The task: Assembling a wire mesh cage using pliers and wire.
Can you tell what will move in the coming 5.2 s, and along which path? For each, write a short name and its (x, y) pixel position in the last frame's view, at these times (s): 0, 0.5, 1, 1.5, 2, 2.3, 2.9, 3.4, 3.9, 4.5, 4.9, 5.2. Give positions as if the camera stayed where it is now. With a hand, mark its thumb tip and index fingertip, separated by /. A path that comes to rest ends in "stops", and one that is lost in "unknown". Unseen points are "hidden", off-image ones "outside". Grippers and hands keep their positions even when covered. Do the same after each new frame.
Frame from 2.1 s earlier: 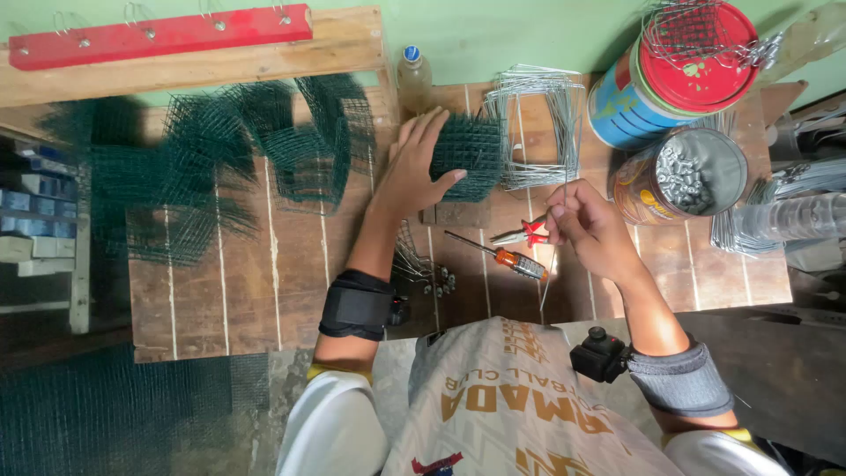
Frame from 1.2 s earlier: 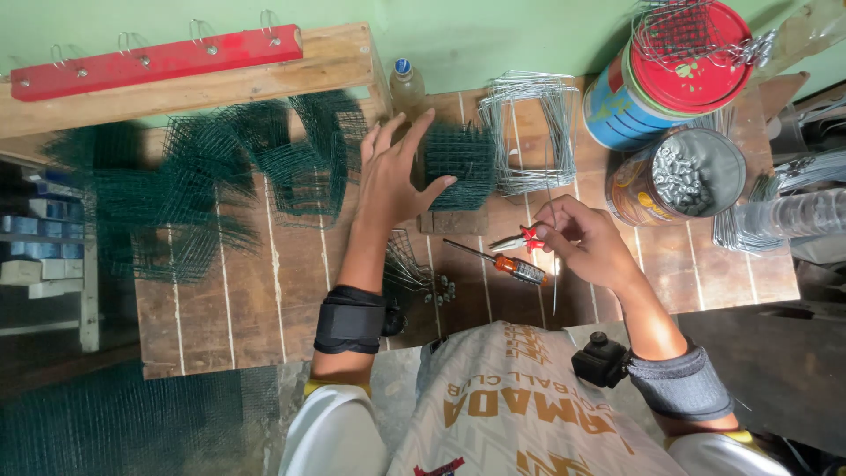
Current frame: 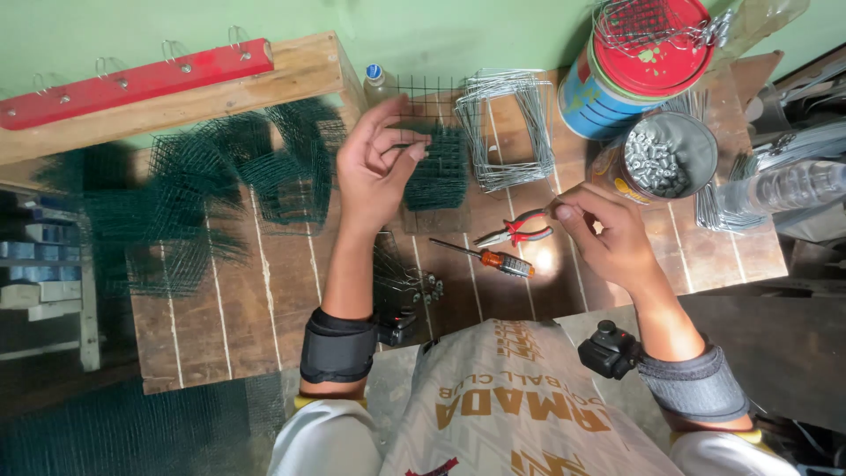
small green wire mesh square: (426, 116) (503, 148) (500, 170) (489, 196) (495, 189) (504, 140) (491, 139) (485, 141) (515, 176) (534, 196) stops
bent silver wire frame: (568, 231) (647, 139) (637, 135) (612, 131) (599, 148) (622, 129) (615, 134) (624, 137) (671, 155) (682, 165) (667, 169) (661, 160)
left hand: (419, 149)/(400, 99) (481, 188)/(442, 98) (482, 165)/(469, 162) (453, 149)/(451, 162) (462, 131)/(456, 136) (463, 143)/(463, 118) (452, 131)/(461, 134) (497, 135)/(484, 133) (530, 165)/(505, 182) (512, 162)/(502, 179) (522, 165)/(520, 172) (537, 204)/(529, 168)
right hand: (559, 210)/(557, 210) (559, 169)/(621, 152) (541, 176)/(600, 172) (533, 191)/(594, 191) (526, 200)/(578, 204) (545, 176)/(594, 194) (537, 183)/(587, 195) (541, 178)/(595, 192) (560, 162)/(612, 187) (585, 160)/(634, 191) (585, 155)/(637, 181) (578, 155)/(633, 183)

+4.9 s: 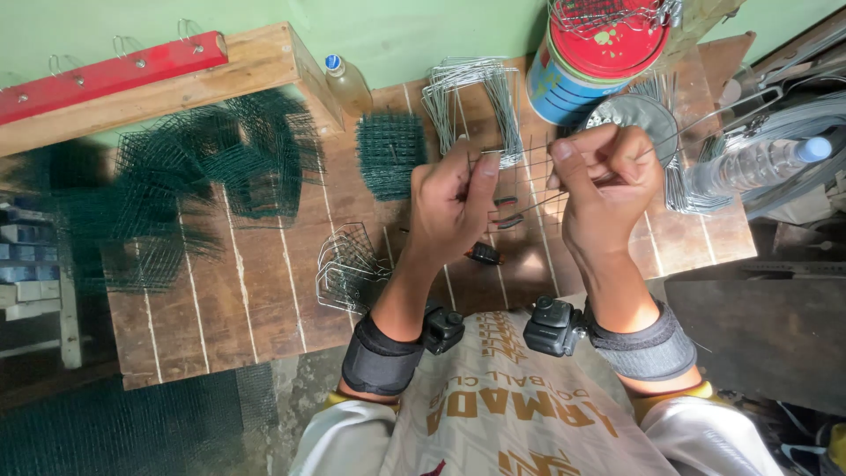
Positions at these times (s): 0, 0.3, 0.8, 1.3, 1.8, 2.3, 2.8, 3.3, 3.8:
small green wire mesh square: (517, 188) (511, 185) (514, 177) (518, 177) (515, 177) (515, 174) (511, 169) (504, 157) (475, 180)
bent silver wire frame: (641, 156) (634, 147) (624, 147) (617, 142) (605, 147) (603, 141) (616, 134) (593, 126) (587, 131)
left hand: (494, 158)/(493, 165) (512, 197)/(503, 161) (501, 179)/(496, 155) (486, 169)/(485, 165) (480, 165)/(472, 176) (478, 168)/(476, 170) (473, 176)/(469, 152) (459, 170)/(463, 159) (477, 201)/(473, 162)
right hand: (559, 145)/(612, 169) (553, 145)/(608, 171) (538, 173)/(604, 197) (556, 170)/(612, 202) (548, 180)/(601, 212) (555, 173)/(609, 203) (548, 168)/(599, 189) (538, 169)/(594, 178) (532, 155)/(587, 159)

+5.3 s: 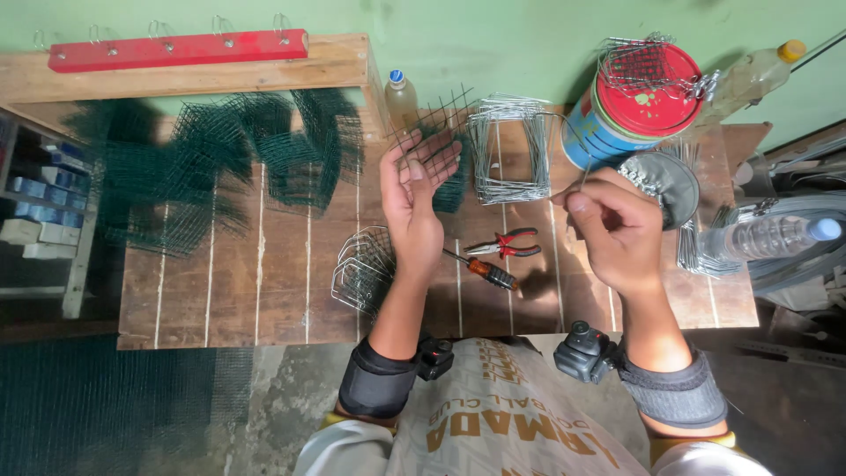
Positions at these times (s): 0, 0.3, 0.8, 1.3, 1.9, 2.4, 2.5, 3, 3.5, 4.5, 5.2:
small green wire mesh square: (434, 135) (498, 155) (488, 167) (498, 172) (511, 186) (505, 177) (505, 176) (510, 183) stops
bent silver wire frame: (588, 178) (534, 205) (493, 219) (489, 205) (501, 207) (498, 202) (498, 202) (501, 203) (500, 204) stops
left hand: (415, 163)/(416, 132) (469, 177)/(478, 143) (470, 179)/(479, 158) (471, 180)/(476, 154) (494, 221)/(506, 162) (488, 210)/(473, 146) (490, 226)/(481, 149) (487, 226)/(482, 152) (485, 224)/(482, 155) (486, 228)/(491, 160) (489, 227)/(494, 165)
right hand: (572, 196)/(567, 201) (499, 212)/(500, 205) (488, 243)/(492, 229) (530, 229)/(542, 183) (545, 228)/(548, 209) (543, 228)/(539, 225) (545, 229)/(542, 222) (546, 231)/(543, 221) (543, 230)/(539, 225) (547, 233)/(549, 221) (547, 229)/(541, 219)

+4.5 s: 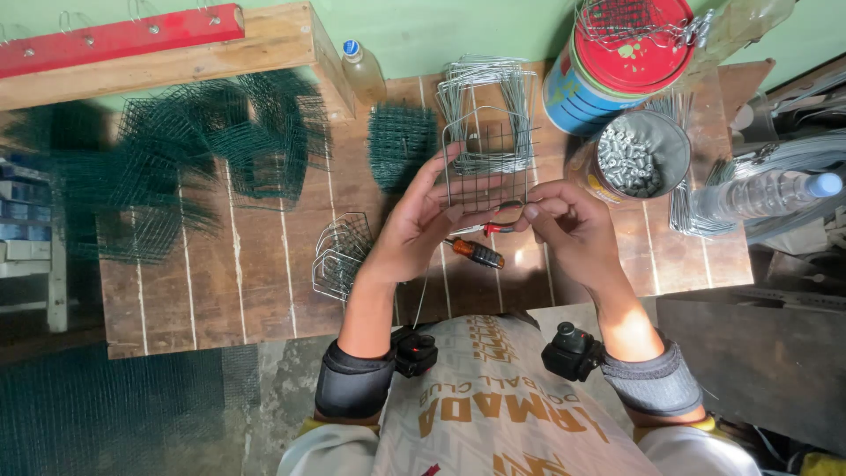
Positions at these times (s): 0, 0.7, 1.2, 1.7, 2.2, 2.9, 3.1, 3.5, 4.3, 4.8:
small green wire mesh square: (488, 169) (485, 170) (481, 164) (485, 161) (480, 160) (487, 164) (491, 168) (498, 167) (507, 179) (505, 191)
bent silver wire frame: (478, 192) (479, 192) (476, 191) (481, 191) (476, 191) (482, 192) (489, 187) (495, 187) (500, 195) (500, 204)
left hand: (460, 216)/(459, 143) (464, 214)/(464, 147) (457, 210)/(457, 144) (469, 207)/(472, 145) (453, 206)/(454, 141) (464, 208)/(467, 147) (466, 213)/(471, 150) (471, 214)/(480, 146) (474, 223)/(493, 157) (472, 227)/(495, 168)
right hand: (529, 212)/(531, 199) (529, 207)/(522, 197) (526, 203)/(522, 201) (532, 193)/(531, 185) (529, 202)/(524, 194) (527, 198)/(526, 198) (533, 195)/(532, 197) (554, 199)/(541, 201) (572, 164)/(565, 153) (554, 169)/(558, 161)

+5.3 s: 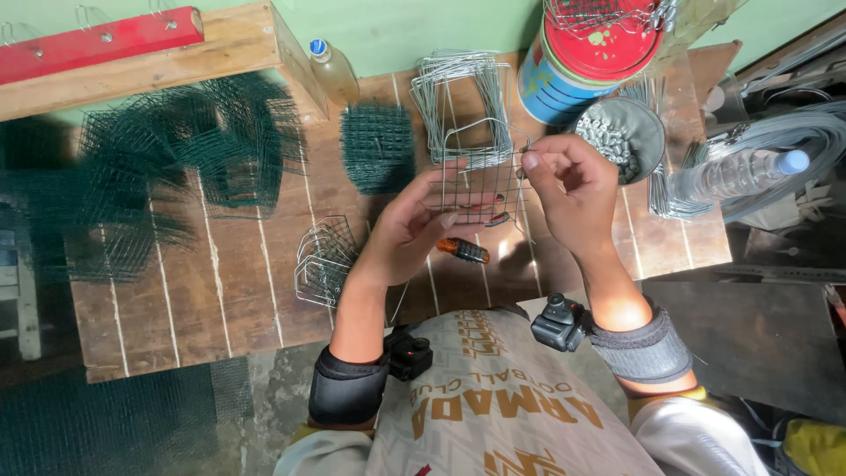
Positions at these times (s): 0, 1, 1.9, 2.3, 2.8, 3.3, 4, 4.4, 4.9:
small green wire mesh square: (481, 192) (489, 190) (492, 198) (489, 206) (502, 235) (491, 261) (494, 267) (497, 273) (488, 269)
bent silver wire frame: (476, 201) (482, 203) (484, 212) (482, 219) (498, 244) (496, 257) (497, 262) stops
left hand: (454, 221)/(469, 162) (458, 225)/(479, 171) (457, 231)/(486, 176) (456, 232)/(480, 179) (456, 252)/(498, 206) (441, 269)/(490, 231) (444, 271)/(488, 242) (447, 276)/(493, 254) (443, 270)/(482, 225)
right hand: (529, 159)/(533, 155) (531, 158)/(536, 162) (543, 158)/(539, 169) (541, 163)/(543, 173) (514, 188)/(506, 162) (503, 229)/(482, 217) (498, 236)/(490, 231) (505, 246)/(518, 235) (488, 254)/(481, 239)

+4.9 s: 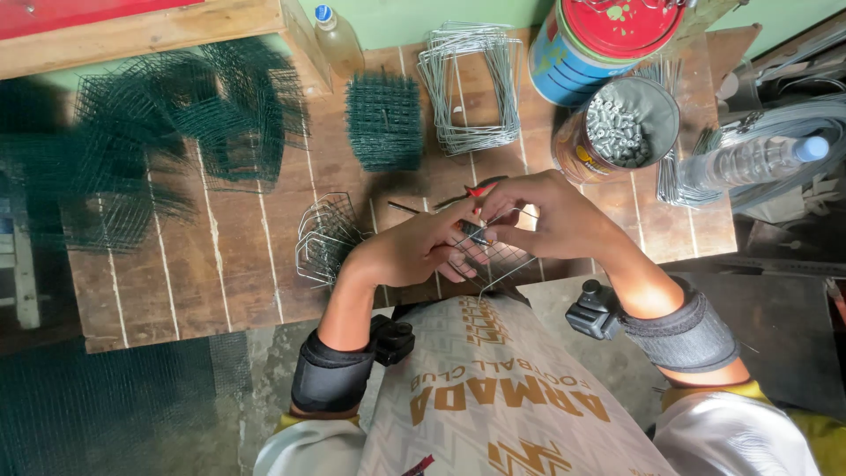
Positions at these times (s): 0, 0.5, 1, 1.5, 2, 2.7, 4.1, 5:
small green wire mesh square: (493, 251) (501, 241) (498, 236) (498, 231) (502, 229) (503, 231) (509, 237) (483, 198)
bent silver wire frame: (500, 246) (509, 238) (509, 233) (509, 223) (513, 222) (515, 226) (523, 234) (493, 191)
left hand: (446, 250)/(488, 206) (444, 231)/(455, 214) (451, 210)/(447, 209) (450, 207)/(448, 204) (453, 210)/(451, 208) (453, 209)/(460, 198) (469, 213)/(469, 210) (435, 194)/(434, 197)
right hand: (493, 236)/(487, 219) (510, 215)/(508, 203) (513, 202)/(509, 188) (514, 199)/(514, 180) (521, 196)/(520, 177) (527, 198)/(524, 180) (534, 207)/(529, 189) (568, 168)/(544, 153)

